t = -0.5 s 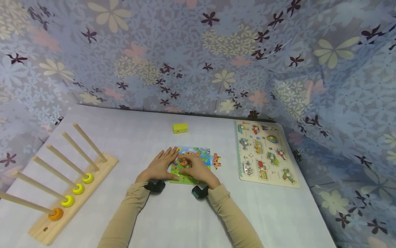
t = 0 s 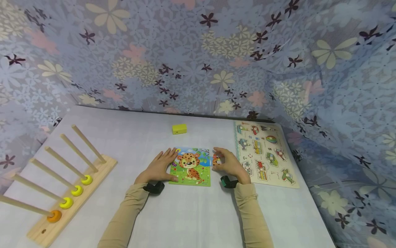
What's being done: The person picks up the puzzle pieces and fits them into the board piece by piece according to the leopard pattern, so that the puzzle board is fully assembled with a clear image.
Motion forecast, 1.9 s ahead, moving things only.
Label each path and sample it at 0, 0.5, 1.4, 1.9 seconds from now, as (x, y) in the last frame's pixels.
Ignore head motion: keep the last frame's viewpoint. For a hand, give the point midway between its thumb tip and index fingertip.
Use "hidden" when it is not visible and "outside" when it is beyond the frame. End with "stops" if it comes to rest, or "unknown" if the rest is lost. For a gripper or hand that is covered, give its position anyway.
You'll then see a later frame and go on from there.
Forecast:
orange spotted puzzle piece: (217, 161) (218, 162) (199, 149) (200, 151)
right hand: (218, 157) (219, 161) (210, 147) (200, 150)

